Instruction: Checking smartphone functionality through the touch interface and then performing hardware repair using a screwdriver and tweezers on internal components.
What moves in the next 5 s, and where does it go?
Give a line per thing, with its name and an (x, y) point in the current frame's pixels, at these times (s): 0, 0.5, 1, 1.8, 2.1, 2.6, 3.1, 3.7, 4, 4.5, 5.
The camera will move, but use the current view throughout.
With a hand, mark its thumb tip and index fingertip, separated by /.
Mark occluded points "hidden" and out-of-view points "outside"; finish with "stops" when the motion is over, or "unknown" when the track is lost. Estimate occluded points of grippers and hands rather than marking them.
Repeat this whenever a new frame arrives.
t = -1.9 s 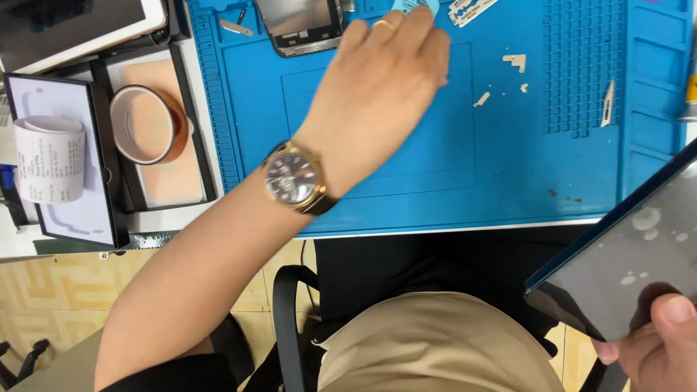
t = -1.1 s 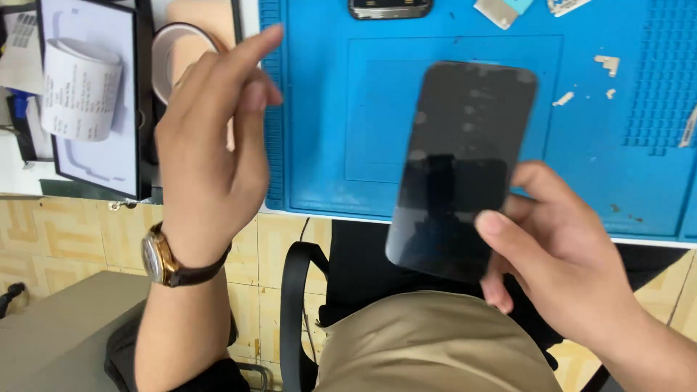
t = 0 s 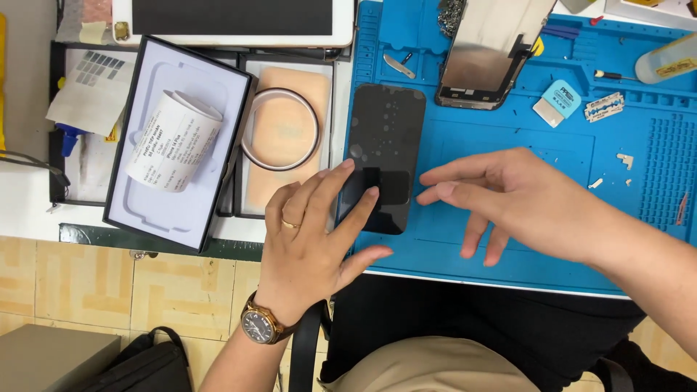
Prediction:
phone display panel with metal back: (492, 44) (492, 41) (628, 176) (508, 260) (519, 268) (517, 239) (512, 243) stops
silver and yellow screwdriver: hidden hidden hidden outside outside outside outside (669, 266) (661, 268) (644, 269) (577, 253)
left hand: (395, 249)/(374, 191) (391, 249)/(374, 191) (387, 260)/(368, 199) (506, 269)/(498, 227) (511, 252)/(514, 235) (482, 232)/(523, 210) (546, 286)/(541, 250) (551, 284)/(546, 248) (551, 285)/(546, 250) (554, 288)/(549, 253) (542, 272)/(540, 262)
right hand: (440, 182)/(418, 175) (543, 21)/(540, 16) (686, 165)/(666, 153) (561, 289)/(533, 265) (680, 320)/(634, 298) outside unknown

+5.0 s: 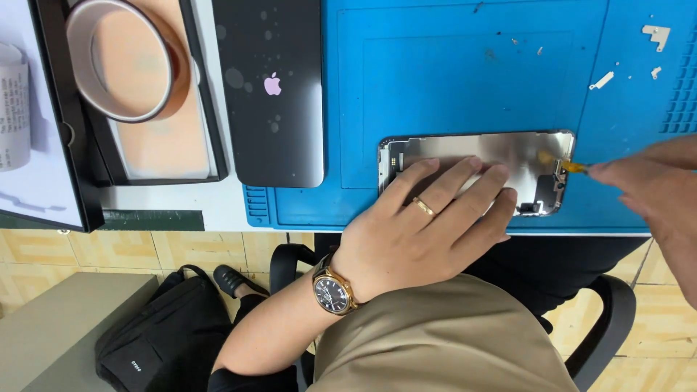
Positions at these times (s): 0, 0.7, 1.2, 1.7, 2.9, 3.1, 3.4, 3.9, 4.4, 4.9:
silver and yellow screwdriver: (583, 169) (603, 173) (671, 193) outside (672, 210) (650, 185) (592, 172) (597, 163) (576, 123) (595, 131)
left hand: (508, 210)/(507, 196) (537, 263)/(514, 192) (507, 201)/(499, 151) (573, 248)/(577, 151) (573, 239)/(553, 158) (570, 238)/(550, 159) (563, 258)/(537, 169) (476, 181)/(448, 93) (501, 159)/(467, 74) (532, 192)/(510, 62)
right hand: (617, 194)/(594, 161) (640, 220)/(616, 179) (643, 193)/(664, 177) (687, 192)/(689, 172) (603, 206)/(634, 166) (605, 218)/(636, 138) (615, 229)/(596, 161) (618, 215)/(606, 161) (556, 123)/(573, 101) (570, 123)/(589, 111)

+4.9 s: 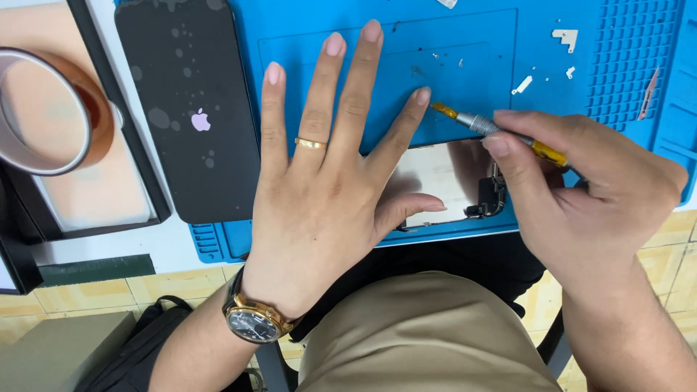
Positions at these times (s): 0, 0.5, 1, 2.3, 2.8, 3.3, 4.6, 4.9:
silver and yellow screwdriver: (512, 139) (620, 190) (601, 213) (526, 187) (546, 187) (546, 182) (519, 158) (569, 177)
left hand: (461, 204)/(424, 83) (454, 232)/(419, 130) (455, 216)/(434, 174) (440, 226)/(421, 183) (442, 233)/(426, 190) (442, 225)/(426, 188) (489, 206)/(428, 112) (483, 214)/(419, 115)
right hand: (491, 132)/(506, 119) (625, 199)/(626, 177) (571, 213)/(585, 190) (548, 225)/(526, 188) (562, 220)/(550, 184) (558, 215)/(552, 187) (493, 158)/(510, 130) (575, 184)/(564, 194)

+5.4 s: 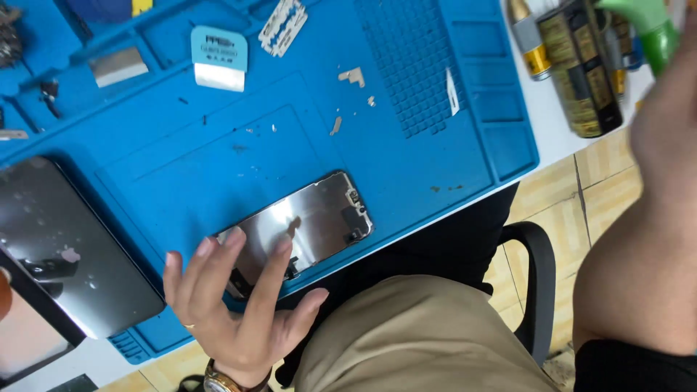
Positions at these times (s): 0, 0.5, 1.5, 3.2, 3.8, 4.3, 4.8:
silver and yellow screwdriver: (505, 99) (567, 27) (567, 27) hidden hidden hidden hidden
metal tweezers: hidden hidden hidden hidden (498, 187) (463, 256) (481, 227)
left hand: (325, 291)/(285, 245) (322, 275)/(287, 245) (300, 265)/(271, 241) (287, 316)/(280, 278) (339, 273)/(314, 226) (343, 267)/(319, 221) (337, 266)/(317, 223)
right hand: (677, 19)/(681, 3) outside unknown

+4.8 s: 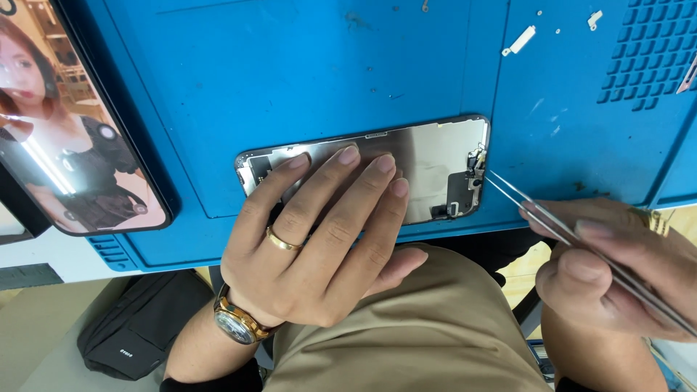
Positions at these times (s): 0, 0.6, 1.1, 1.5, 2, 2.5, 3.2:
metal tweezers: (594, 256) (596, 244) (593, 247) (593, 245) (595, 229) (608, 201) (542, 82)
small metal bracket: (476, 163) (476, 163) (474, 165) (473, 165) (467, 165) (481, 179) (407, 71)
left hand: (424, 262)/(402, 186) (419, 253)/(398, 186) (418, 250)/(399, 187) (419, 249)/(398, 186) (420, 245)/(398, 185) (415, 254)/(395, 189) (396, 267)/(384, 206)
right hand: (569, 248)/(573, 225) (581, 237)/(584, 219) (573, 242)/(579, 215) (578, 242)/(583, 220) (587, 222)/(585, 201) (666, 200)/(625, 183) (568, 70)/(558, 61)

